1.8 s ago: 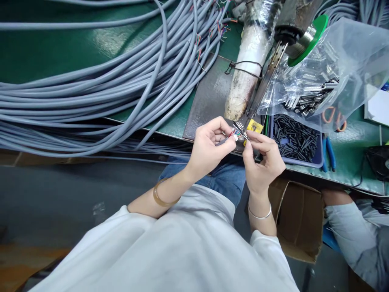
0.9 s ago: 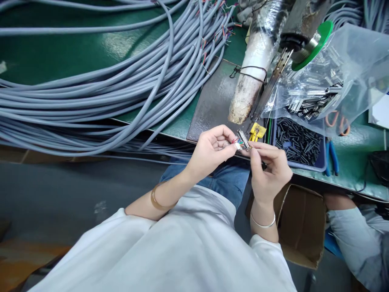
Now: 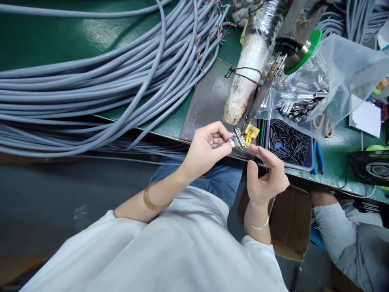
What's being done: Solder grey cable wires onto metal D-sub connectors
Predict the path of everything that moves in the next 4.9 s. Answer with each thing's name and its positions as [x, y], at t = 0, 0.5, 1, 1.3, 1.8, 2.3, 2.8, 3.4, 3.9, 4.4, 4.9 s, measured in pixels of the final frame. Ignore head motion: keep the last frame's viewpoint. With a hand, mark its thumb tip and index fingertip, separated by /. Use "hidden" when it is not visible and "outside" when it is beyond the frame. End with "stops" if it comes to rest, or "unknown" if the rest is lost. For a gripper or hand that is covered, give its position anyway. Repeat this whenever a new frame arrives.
thin solder wire: [270, 120] [269, 129] [270, 117] [269, 115] [269, 116] [269, 113] [268, 113] [272, 117] [272, 117] [275, 133] [270, 119]
left hand: [235, 147]/[228, 144] [235, 148]/[228, 145] [238, 140]/[230, 140] [240, 139]/[230, 139] [239, 146]/[230, 142] [239, 142]/[231, 141] [240, 141]/[231, 139] [237, 144]/[232, 142] [237, 144]/[232, 142] [237, 149]/[229, 147] [239, 144]/[231, 143]
right hand: [247, 160]/[258, 149] [259, 169]/[265, 164] [246, 149]/[249, 151] [246, 148]/[246, 149] [244, 150]/[246, 153] [244, 149]/[245, 150] [244, 148]/[245, 149] [242, 146]/[244, 148] [242, 146]/[243, 150] [269, 169]/[274, 167] [241, 153]/[242, 155]

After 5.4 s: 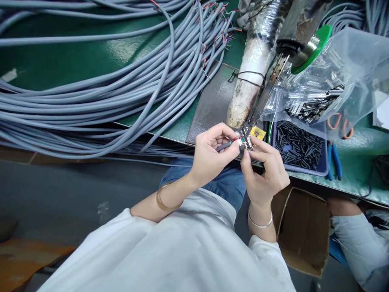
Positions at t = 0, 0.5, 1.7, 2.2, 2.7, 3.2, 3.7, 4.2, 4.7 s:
metal D-sub connector: [247, 140] [248, 159] [234, 160] [230, 167] [241, 163] [244, 159] [243, 155] [242, 144] [245, 138]
grey cable: [225, 146] [225, 155] [208, 172] [204, 175] [216, 164] [221, 162] [220, 158] [220, 151] [222, 145]
thin solder wire: [274, 120] [276, 129] [272, 135] [271, 141] [271, 135] [275, 131] [272, 131] [271, 121] [272, 117]
left hand: [242, 143]/[237, 143] [244, 158]/[233, 155] [217, 162]/[217, 162] [211, 174]/[209, 169] [231, 167]/[227, 165] [241, 165]/[237, 164] [239, 161]/[233, 158] [238, 149]/[235, 150] [239, 143]/[237, 145]
right hand: [245, 153]/[247, 155] [248, 173]/[250, 181] [282, 175]/[291, 173] [247, 180]/[256, 186] [244, 171]/[245, 175] [246, 168]/[247, 171] [245, 167]/[247, 170] [244, 161]/[245, 163] [247, 155]/[247, 157]

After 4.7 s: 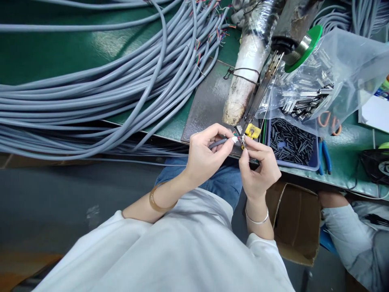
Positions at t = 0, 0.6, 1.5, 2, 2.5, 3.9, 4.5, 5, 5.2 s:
metal D-sub connector: [241, 135] [241, 133] [241, 135] [239, 137] [236, 188] [245, 167] [244, 159] [241, 158] [240, 152]
grey cable: [218, 143] [219, 140] [221, 141] [219, 143] [214, 182] [222, 164] [216, 161] [216, 163] [217, 157]
thin solder wire: [267, 114] [266, 111] [267, 111] [268, 110] hidden [270, 124] [269, 126] [268, 124] [268, 122]
left hand: [235, 140]/[233, 142] [233, 139]/[235, 141] [233, 141]/[236, 145] [232, 144]/[234, 146] [223, 191]/[231, 190] [243, 171]/[237, 169] [234, 160]/[230, 160] [235, 171]/[227, 166] [236, 164]/[228, 159]

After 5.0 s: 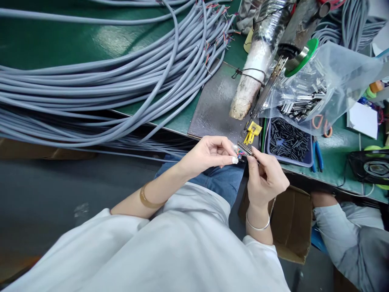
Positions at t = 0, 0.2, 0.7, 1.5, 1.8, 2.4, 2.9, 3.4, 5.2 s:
metal D-sub connector: [246, 150] [244, 146] [242, 135] [244, 130] [245, 129] [243, 130] [241, 134] [237, 175] [175, 185]
grey cable: [222, 154] [222, 149] [219, 144] [220, 138] [219, 138] [218, 139] [219, 143] [216, 168] [130, 189]
thin solder wire: [270, 120] [271, 118] [271, 117] [269, 111] [270, 110] [269, 111] [270, 113] [289, 137] hidden
left hand: [240, 161]/[232, 157] [241, 156]/[232, 152] [241, 145]/[231, 143] [240, 134]/[237, 136] [239, 134]/[237, 136] [238, 134]/[236, 136] [237, 141]/[235, 143] [226, 169]/[226, 171] unknown
right hand: [249, 157]/[251, 148] [246, 155]/[248, 147] [253, 151]/[257, 150] [249, 141]/[251, 142] [247, 138]/[248, 139] [244, 138]/[245, 141] [245, 142]/[246, 145] [284, 177]/[284, 169] [300, 130]/[310, 132]

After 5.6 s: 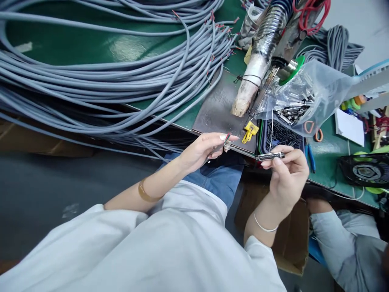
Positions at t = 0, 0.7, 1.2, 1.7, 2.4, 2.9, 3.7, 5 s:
metal D-sub connector: [270, 156] [246, 150] [260, 142] [240, 140] [240, 141] [243, 141] [243, 142] [244, 135]
grey cable: [216, 148] [220, 148] [221, 148] [224, 152] [225, 151] [226, 156] [221, 150] [224, 137]
thin solder wire: [272, 130] [266, 122] [266, 120] [260, 117] [259, 117] [261, 118] [260, 120] [262, 116]
left hand: [229, 140]/[236, 142] [242, 150]/[239, 152] [236, 146]/[234, 148] [239, 151]/[239, 160] [239, 152]/[236, 158] [237, 157]/[232, 163] [237, 149]/[232, 149] [241, 134]/[232, 138]
right hand: [271, 156]/[280, 165] [248, 151]/[252, 158] [262, 150]/[264, 152] [243, 150]/[242, 146] [243, 153]/[242, 149] [242, 155]/[239, 151] [241, 155]/[240, 154] [244, 145]/[245, 147]

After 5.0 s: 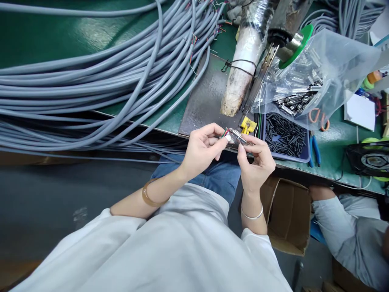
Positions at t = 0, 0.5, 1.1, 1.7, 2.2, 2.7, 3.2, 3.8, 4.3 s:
metal D-sub connector: [239, 136] [241, 132] [242, 130] [242, 130] [241, 132] [241, 130] [242, 128] [240, 140] [241, 153]
grey cable: [216, 140] [218, 136] [218, 136] [218, 136] [217, 141] [217, 139] [217, 137] [213, 147] [212, 155]
left hand: [235, 137]/[225, 141] [238, 131]/[225, 136] [235, 131]/[228, 135] [234, 132]/[228, 135] [236, 135]/[232, 139] [234, 135]/[233, 139] [234, 135]/[233, 138] [233, 148]/[228, 140] [235, 163]/[225, 150]
right hand: [240, 147]/[241, 150] [240, 141]/[240, 142] [241, 138]/[241, 140] [239, 138]/[241, 141] [240, 140]/[242, 145] [240, 136]/[240, 140] [240, 136]/[240, 140] [245, 145]/[247, 149] [233, 152]/[231, 155]

